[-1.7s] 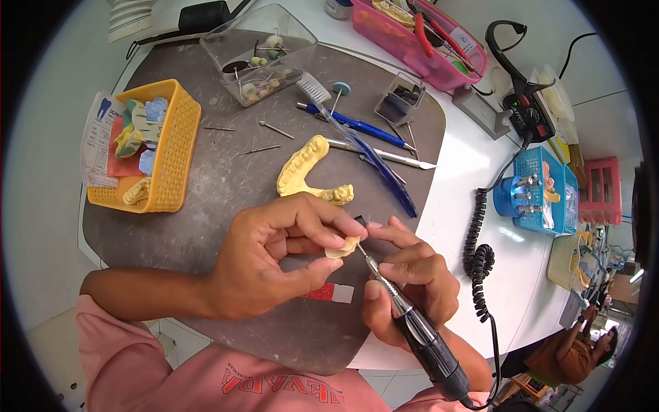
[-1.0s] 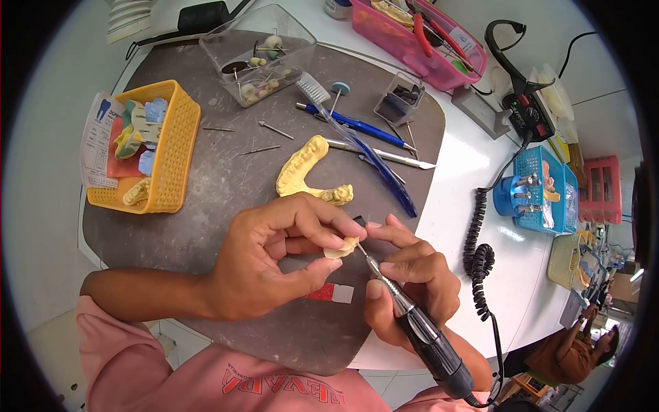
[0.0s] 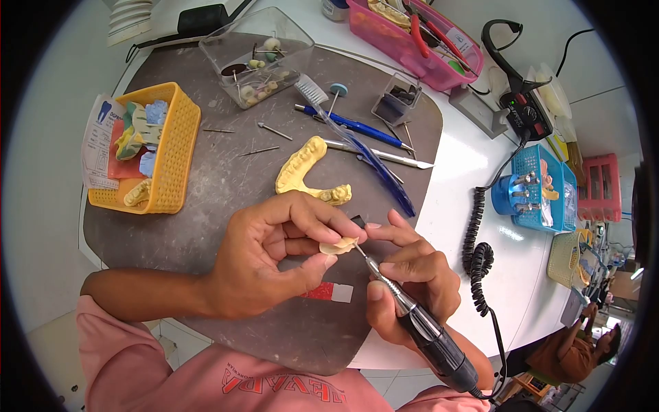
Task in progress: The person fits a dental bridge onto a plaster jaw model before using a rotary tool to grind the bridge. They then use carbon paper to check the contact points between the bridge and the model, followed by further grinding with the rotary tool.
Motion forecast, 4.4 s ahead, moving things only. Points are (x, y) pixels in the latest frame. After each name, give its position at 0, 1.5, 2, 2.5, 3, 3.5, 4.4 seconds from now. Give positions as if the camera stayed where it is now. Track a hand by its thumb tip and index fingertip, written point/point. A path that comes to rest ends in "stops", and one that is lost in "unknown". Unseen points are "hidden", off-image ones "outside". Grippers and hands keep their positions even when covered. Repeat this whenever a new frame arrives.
small ivory dental bridge: (339, 246) (339, 250) (338, 250) (337, 245) (308, 232) (302, 210) (289, 165)
black and silver rotary tool: hidden (428, 331) (430, 332) (439, 327) (488, 196) (450, 203) (447, 220)
yellow plaster jaw model: (297, 177) (297, 177) (297, 177) (297, 177) (297, 177) (297, 177) (310, 204)
left hand: (320, 260)/(327, 236) (325, 265)/(327, 243) (324, 267)/(326, 242) (325, 261)/(321, 235) (312, 221)/(310, 208) (271, 141)/(268, 141) (279, 165)/(299, 131)

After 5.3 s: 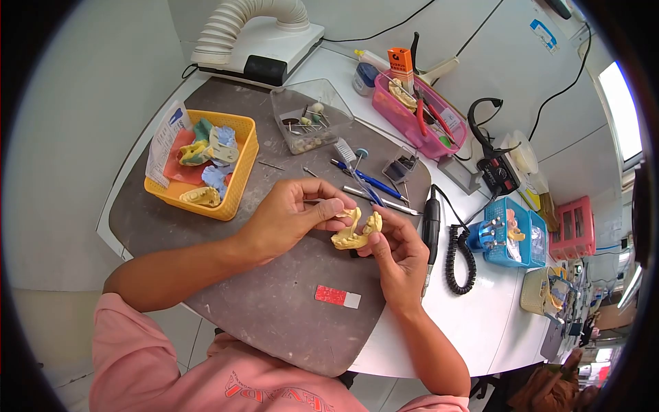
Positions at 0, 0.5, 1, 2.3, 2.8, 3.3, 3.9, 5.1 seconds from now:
small ivory dental bridge: (346, 213) (349, 213) (351, 218) (354, 224) (342, 214) (346, 207) (342, 205) (355, 224)
left hand: (342, 208)/(349, 198) (345, 219)/(354, 195) (346, 223)/(354, 207) (350, 231)/(352, 218) (345, 209)/(350, 197) (340, 204)/(348, 203) (344, 207)/(351, 194) (350, 234)/(353, 214)
right hand: (370, 230)/(374, 203) (368, 234)/(377, 210) (365, 237)/(376, 210) stops

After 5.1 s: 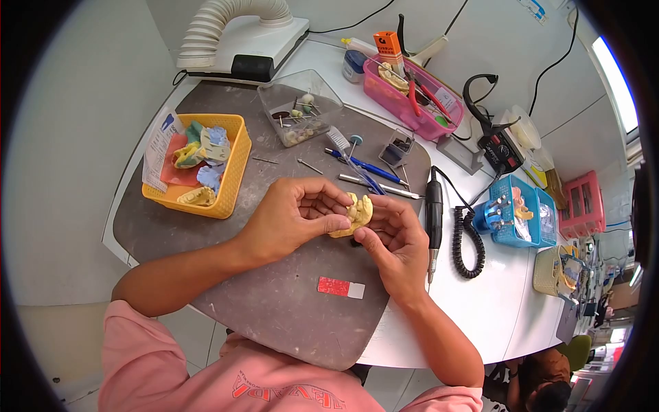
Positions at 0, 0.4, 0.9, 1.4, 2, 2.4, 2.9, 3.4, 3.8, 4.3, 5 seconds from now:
left hand: (347, 222)/(349, 202) (345, 223)/(348, 206) (346, 225)/(348, 207) (348, 222)/(348, 204) (342, 213)/(343, 205) (344, 216)/(346, 211) (345, 227)/(341, 218) (346, 230)/(341, 218) (345, 225)/(344, 218) (344, 225)/(348, 215) (344, 226)/(344, 219)

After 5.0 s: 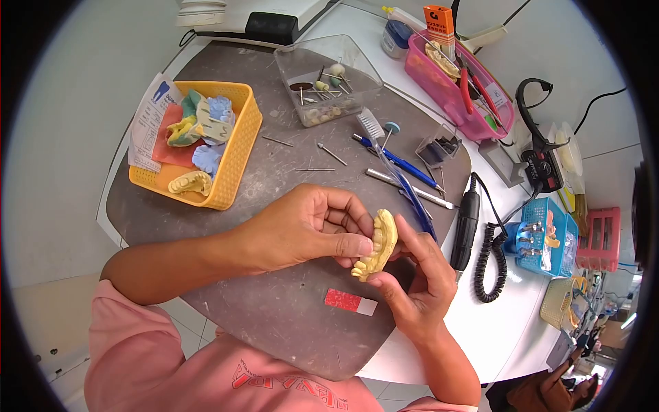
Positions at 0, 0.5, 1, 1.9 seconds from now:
small ivory dental bridge: (378, 238) (377, 239) (377, 242) (380, 252)
yellow plaster jaw model: (384, 246) (382, 247) (383, 248) (381, 263)
left hand: (368, 246)/(368, 232) (367, 249)/(367, 235) (369, 249)/(370, 238) (371, 259)/(371, 251)
right hand: (360, 276)/(396, 214) (360, 276)/(395, 212) (358, 276)/(395, 219) (347, 293)/(402, 242)

